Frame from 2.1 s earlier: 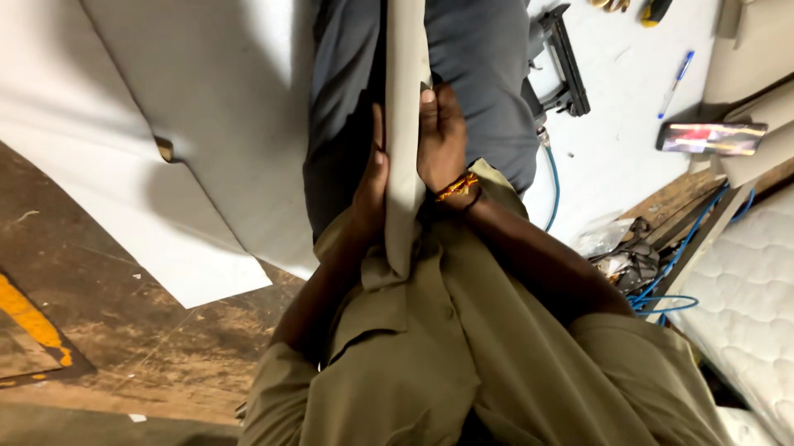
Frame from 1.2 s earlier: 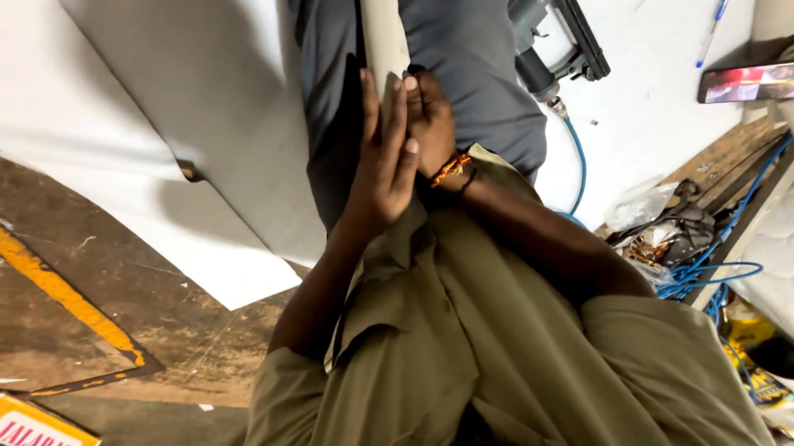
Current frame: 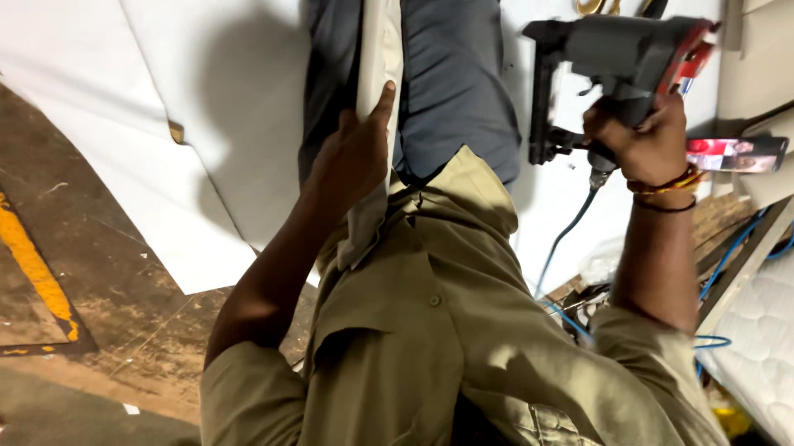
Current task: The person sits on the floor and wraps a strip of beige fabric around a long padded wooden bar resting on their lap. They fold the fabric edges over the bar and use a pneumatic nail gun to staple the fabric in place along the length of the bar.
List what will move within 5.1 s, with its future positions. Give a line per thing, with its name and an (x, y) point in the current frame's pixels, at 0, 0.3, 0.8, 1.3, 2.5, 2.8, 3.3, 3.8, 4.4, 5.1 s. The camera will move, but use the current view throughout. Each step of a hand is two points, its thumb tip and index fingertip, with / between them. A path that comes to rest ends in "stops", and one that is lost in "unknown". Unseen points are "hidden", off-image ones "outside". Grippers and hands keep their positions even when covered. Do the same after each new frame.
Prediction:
long bar wrapped in beige fabric: (377, 72) (370, 73) (367, 80) (376, 69) (374, 111) (380, 109) (384, 98) (382, 103) (383, 105) (384, 96)
grey and red pneumatic nail gun: (610, 72) (454, 78) (436, 80) (438, 108) (540, 66) (531, 85) stops
left hand: (383, 133)/(386, 85) (381, 134)/(383, 84) (374, 137)/(382, 96) (376, 144)/(382, 129) (401, 250)/(340, 151) (400, 228)/(349, 156) (389, 219)/(353, 160) (383, 228)/(346, 155) (383, 181)/(364, 121) (375, 162)/(366, 108)
right hand: (583, 116)/(596, 95) (488, 128)/(480, 93) (477, 122)/(472, 98) (474, 148)/(460, 113) (532, 89)/(542, 76) (418, 123)/(413, 136) (414, 118)/(411, 137) (405, 128)/(399, 144) (407, 137)/(396, 149) (404, 139)/(393, 150)

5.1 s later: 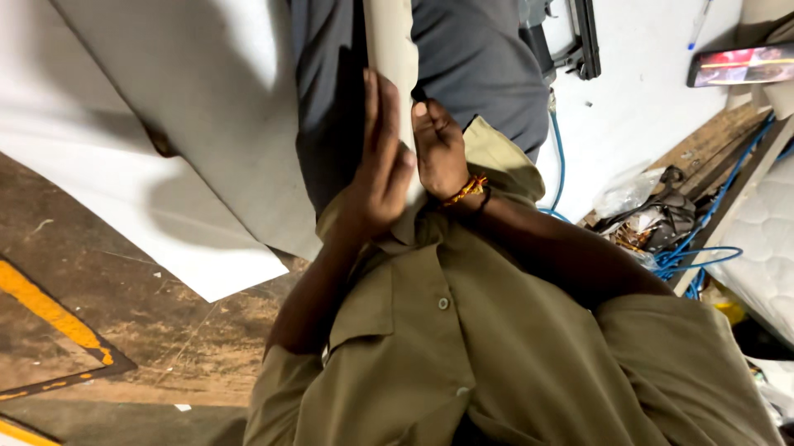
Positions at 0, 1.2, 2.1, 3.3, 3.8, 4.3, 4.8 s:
long bar wrapped in beige fabric: (395, 64) (382, 90) (372, 95) (387, 84) (413, 113) (422, 120) (415, 113)
grey and red pneumatic nail gun: (561, 27) (636, 3) (445, 111) (626, 13) outside (569, 37) (569, 37)
left hand: (403, 148)/(385, 87) (393, 158)/(383, 105) (392, 164)/(385, 120) (398, 163)/(376, 111) (444, 218)/(384, 159) (450, 216)/(399, 175) (436, 218)/(374, 164)
right hand: (418, 108)/(405, 121) (617, 48)/(658, 9) (480, 144)/(479, 115) (601, 55)/outside (572, 16)/(576, 8) (448, 128)/(427, 149) (447, 136)/(426, 151)

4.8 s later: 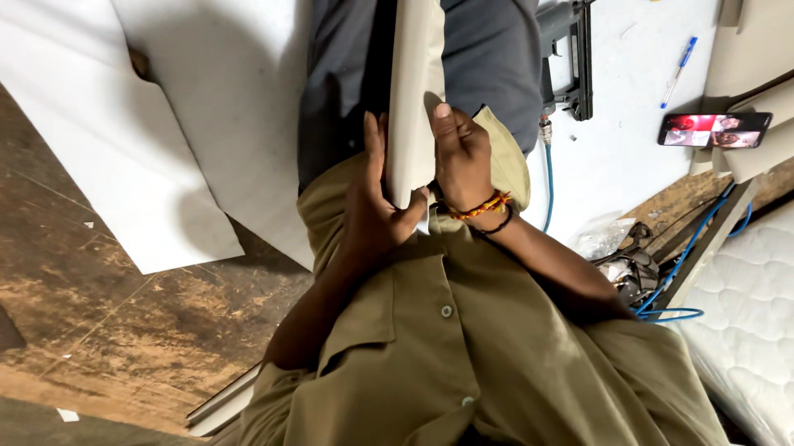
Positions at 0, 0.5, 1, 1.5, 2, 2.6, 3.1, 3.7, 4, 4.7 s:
long bar wrapped in beige fabric: (416, 74) (384, 76) (385, 91) (391, 84) (391, 85) (385, 76) (396, 61) (395, 51) (394, 56) (393, 60)
grey and red pneumatic nail gun: (564, 52) (564, 52) (564, 52) (567, 38) (641, 89) (439, 122) (434, 141) (440, 132) (424, 164) (414, 174)
left hand: (419, 191)/(366, 113) (384, 184)/(376, 124) (396, 181)/(387, 117) (398, 181)/(387, 115) (399, 176)/(392, 113) (400, 174)/(390, 118) (401, 167)/(388, 119) (405, 164)/(390, 119) (404, 160)/(388, 145) (391, 155)/(374, 138)
right hand: (443, 109)/(419, 127) (392, 112)/(380, 130) (464, 95)/(454, 101) (541, 49)/(561, 45) (608, 152)/(621, 128) (471, 171)/(458, 133) (469, 189)/(453, 148) (478, 182)/(463, 142) (466, 206)/(448, 166) (459, 208)/(437, 171)

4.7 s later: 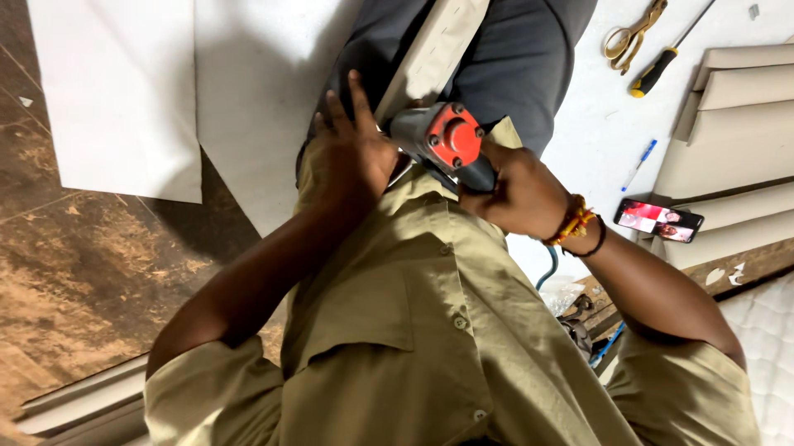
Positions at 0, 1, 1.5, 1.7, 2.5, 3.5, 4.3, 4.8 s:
long bar wrapped in beige fabric: (434, 55) (454, 40) (476, 4) (458, 30) (441, 20) outside outside outside
grey and red pneumatic nail gun: (442, 141) (557, 144) (563, 148) stops
left hand: (401, 143)/(388, 123) (399, 169)/(392, 138) (415, 160)/(406, 103) (415, 161)/(413, 94) (356, 188)/(346, 106) (300, 183)/(290, 128) outside (454, 55)/outside
right hand: (468, 196)/(458, 153) (541, 140)/(532, 142) (442, 112)/(415, 98) (472, 14)/(450, 4) outside outside outside outside

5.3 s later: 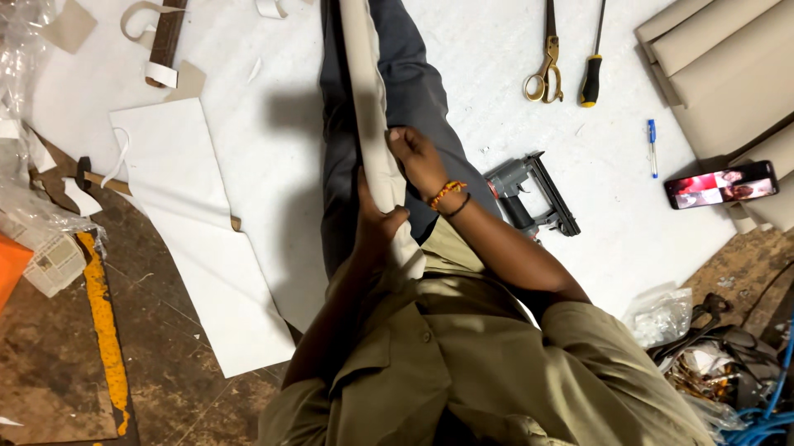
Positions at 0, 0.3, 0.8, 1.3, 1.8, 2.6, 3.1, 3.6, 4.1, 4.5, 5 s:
long bar wrapped in beige fabric: (372, 118) (372, 116) (361, 148) (381, 175) (380, 174) (392, 162) (394, 167) (387, 169) (380, 150) (374, 162) (377, 167)
grey and red pneumatic nail gun: (528, 193) (528, 193) (528, 193) (528, 193) (528, 193) (528, 193) (528, 193) (528, 193) (528, 193) (528, 193) (570, 185)
left hand: (400, 211)/(370, 164) (407, 207)/(364, 164) (395, 236)/(355, 183) (398, 262)/(368, 205) (399, 232)/(366, 186) (411, 228)/(370, 156) (374, 187)/(369, 157) (367, 166)/(361, 134) (386, 194)/(382, 155) (386, 200)/(385, 163) (386, 203)/(386, 168)
right hand: (392, 133)/(384, 138) (392, 124)/(385, 140) (379, 143)/(376, 161) (395, 170)/(393, 186) (388, 157)/(396, 177) (418, 158)/(417, 171) (415, 165)/(414, 176) (402, 170)/(398, 180) (396, 171)/(392, 184) (504, 162)/(512, 161) (560, 205)/(592, 180)

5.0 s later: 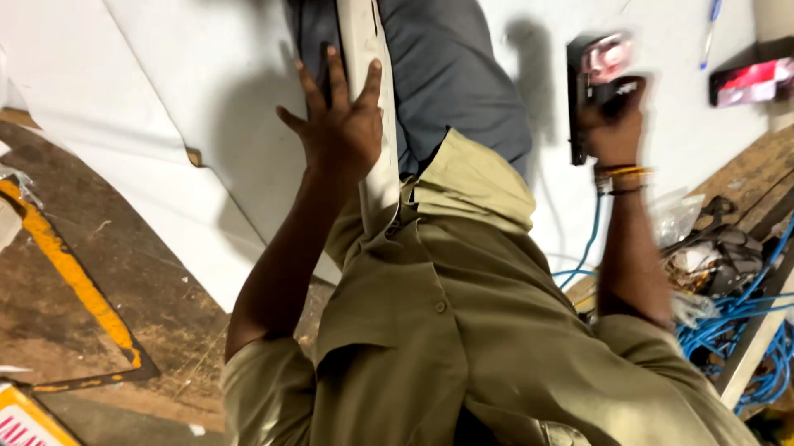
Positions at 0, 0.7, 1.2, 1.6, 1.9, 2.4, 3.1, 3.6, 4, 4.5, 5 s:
long bar wrapped in beige fabric: (365, 67) (364, 91) (361, 93) (367, 80) (376, 102) (388, 106) (388, 99) (374, 88) (369, 79) (375, 90) (374, 103)
grey and red pneumatic nail gun: (600, 79) (433, 73) (424, 83) (512, 51) (559, 40) (540, 67) (540, 67) (540, 67) (540, 67) (551, 41) (450, 75)
left hand: (380, 117)/(377, 68) (380, 114)/(374, 75) (378, 107)/(367, 115) (379, 109)/(381, 72) (375, 178)/(344, 131) (411, 186)/(365, 117) (404, 191)/(360, 117) (398, 154)/(381, 105) (379, 160)/(373, 105) (387, 160)/(378, 104) (389, 159)/(385, 105)
right hand: (585, 105)/(631, 72) (454, 86)/(433, 60) (446, 113)/(442, 101) (533, 43)/(534, 24) (545, 69)/(562, 44) (420, 75)/(415, 92) (412, 81)/(412, 97) (401, 91)/(396, 104) (425, 92)/(424, 92) (553, 62)/(569, 44) (495, 121)/(487, 95)

